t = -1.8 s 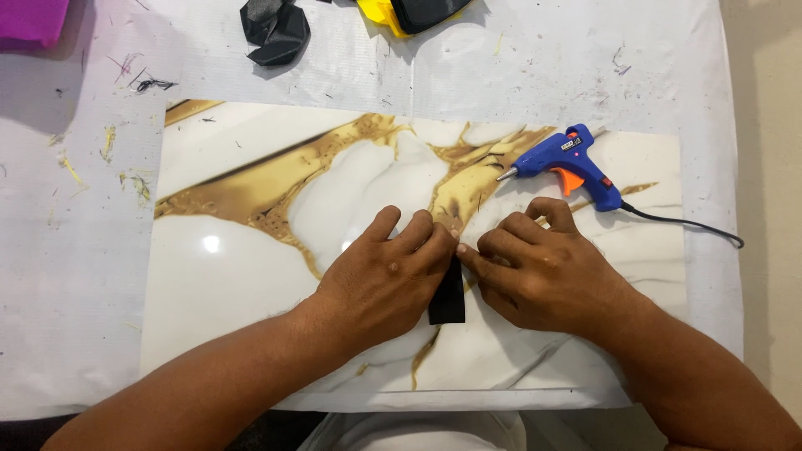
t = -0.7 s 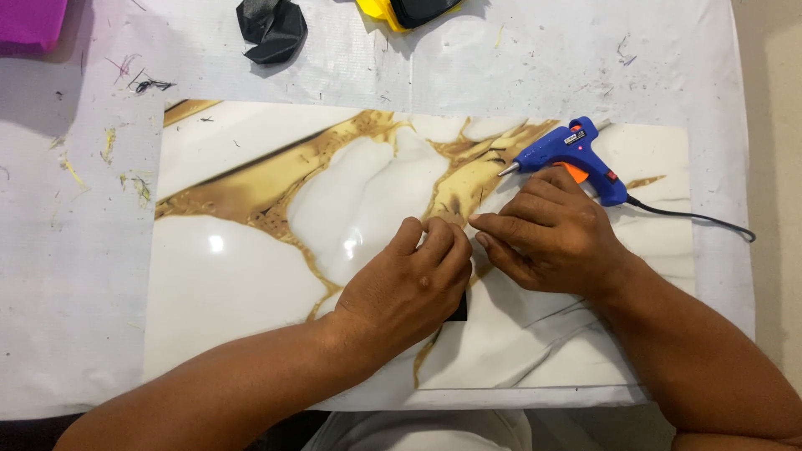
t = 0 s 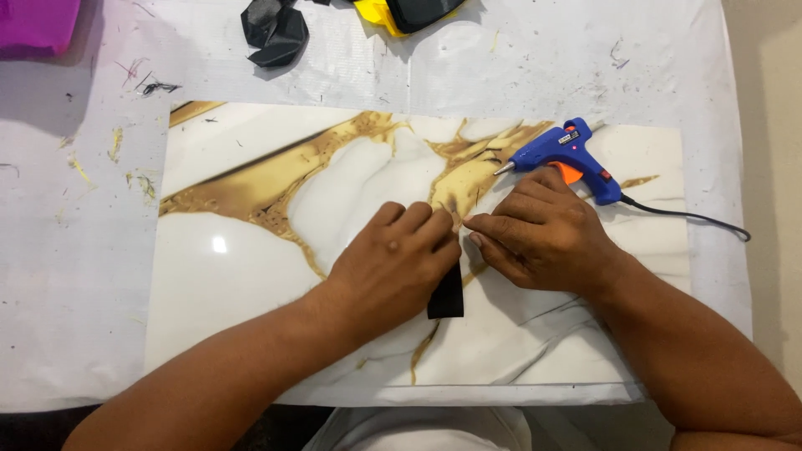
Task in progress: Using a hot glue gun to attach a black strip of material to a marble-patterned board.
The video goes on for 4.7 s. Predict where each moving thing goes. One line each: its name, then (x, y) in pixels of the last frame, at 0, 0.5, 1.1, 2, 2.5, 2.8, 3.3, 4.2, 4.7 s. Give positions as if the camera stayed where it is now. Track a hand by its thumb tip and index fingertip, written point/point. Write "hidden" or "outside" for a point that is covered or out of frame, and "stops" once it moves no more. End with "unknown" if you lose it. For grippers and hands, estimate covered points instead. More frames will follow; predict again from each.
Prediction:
left hand: (435, 251)/(440, 252) (434, 241)/(440, 244) (447, 255)/(454, 237) (440, 235)/(438, 229) (440, 234)/(442, 231) (445, 236)/(449, 234) (459, 248)/(458, 238) (447, 235)/(452, 231) (450, 241)/(459, 233)

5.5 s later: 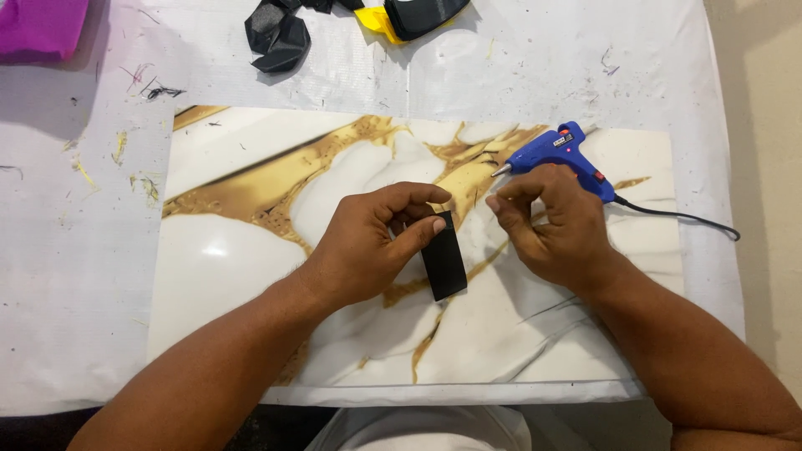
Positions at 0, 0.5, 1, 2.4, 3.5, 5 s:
black ribbon strip: (442, 257) (446, 268) (434, 252) (427, 252) (418, 214) (419, 216)
blue hot glue gun: (560, 150) (560, 150) (560, 150) (554, 138) (533, 197) (496, 225)
left hand: (431, 224)/(442, 199) (443, 230)/(456, 201) (431, 208)/(431, 200) (400, 230)/(406, 238) (403, 242)/(403, 249) (409, 246)/(412, 247)
right hand: (494, 198)/(506, 198) (465, 225)/(461, 220) (566, 155)/(586, 152) (559, 168)/(582, 139) (525, 231)/(546, 223) (499, 250)/(521, 245)

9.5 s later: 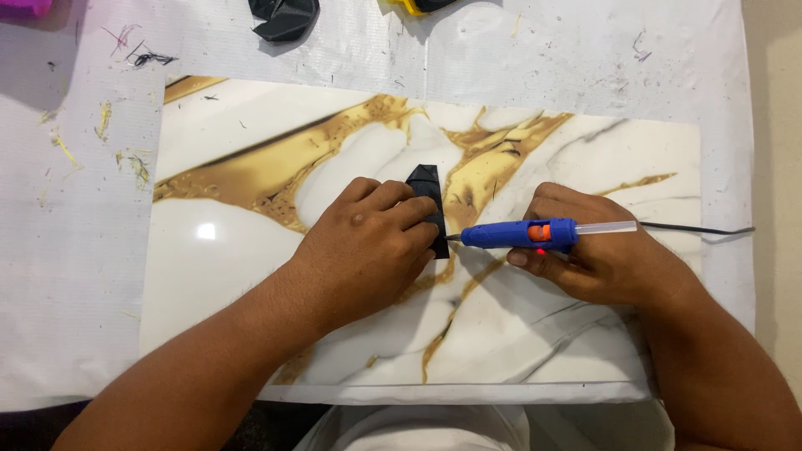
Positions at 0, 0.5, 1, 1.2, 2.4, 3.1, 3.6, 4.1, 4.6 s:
left hand: (422, 240)/(417, 243) (425, 241)/(416, 244) (423, 240)/(416, 244) (422, 240)/(416, 244) (424, 242)/(415, 244) (420, 238)/(409, 250) (411, 236)/(410, 251) (411, 253)/(422, 256) (419, 245)/(420, 251)
right hand: (511, 256)/(545, 247) (513, 260)/(532, 248) (512, 263)/(532, 251) (511, 267)/(535, 253) (515, 276)/(537, 258) (514, 267)/(529, 253) (514, 263)/(527, 250) (514, 265)/(515, 245) (517, 263)/(519, 249)

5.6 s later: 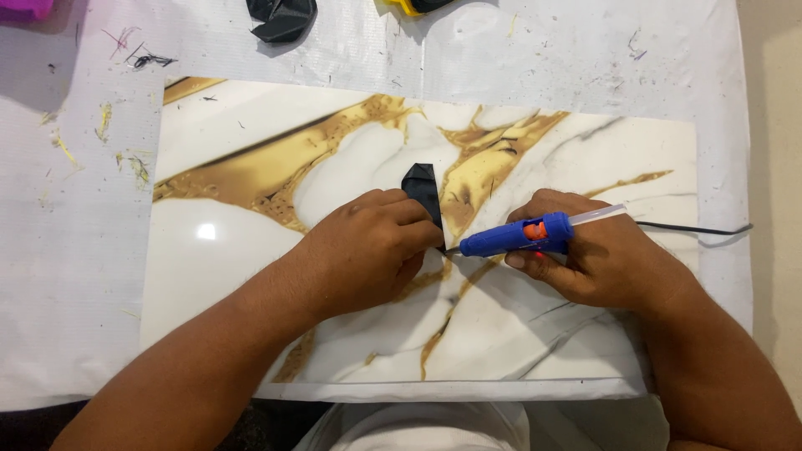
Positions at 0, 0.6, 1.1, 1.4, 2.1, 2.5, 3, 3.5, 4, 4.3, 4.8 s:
blue hot glue gun: (524, 234) (523, 233) (522, 232) (522, 231) (523, 232) (522, 231) (543, 210) (550, 150) (558, 152) stops
left hand: (412, 246)/(432, 248) (421, 230)/(419, 239) (410, 234)/(418, 241) (403, 238)/(411, 245) (410, 235)/(409, 250) (415, 235)/(410, 251) (412, 235)/(407, 250) (413, 236)/(408, 250) (416, 238)/(413, 248) stops
right hand: (515, 260)/(516, 242) (514, 258)/(520, 243) (512, 258)/(511, 243) (512, 256)/(517, 241) (515, 256)/(518, 241) (513, 257)/(516, 242) (532, 237)/(526, 207) (566, 129)/(602, 132) (458, 261)/(446, 246) (447, 272)/(444, 248) (446, 287)/(443, 252)

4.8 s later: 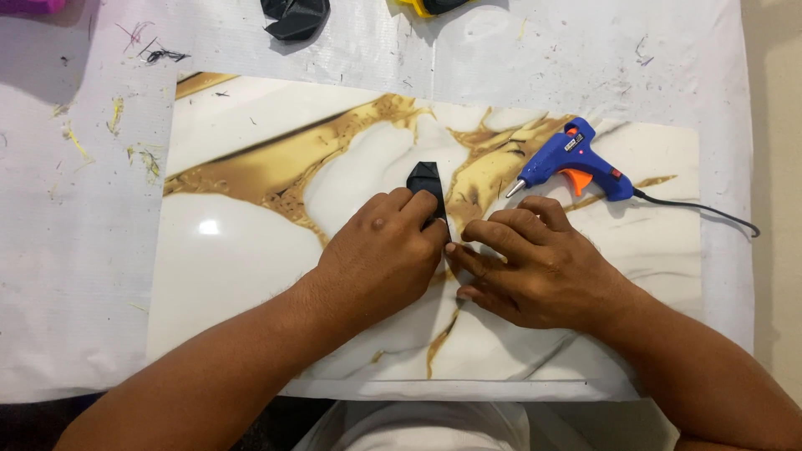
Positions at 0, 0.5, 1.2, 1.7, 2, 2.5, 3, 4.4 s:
black ribbon strip: (430, 189) (432, 191) (433, 190) (429, 206) (432, 204) (429, 196) stops
left hand: (423, 238)/(425, 244) (423, 232)/(423, 239) (433, 225)/(432, 228) (442, 217)/(430, 201) (445, 216)/(430, 192) (441, 222)/(427, 145) (441, 219)/(424, 150) (443, 218)/(424, 151)

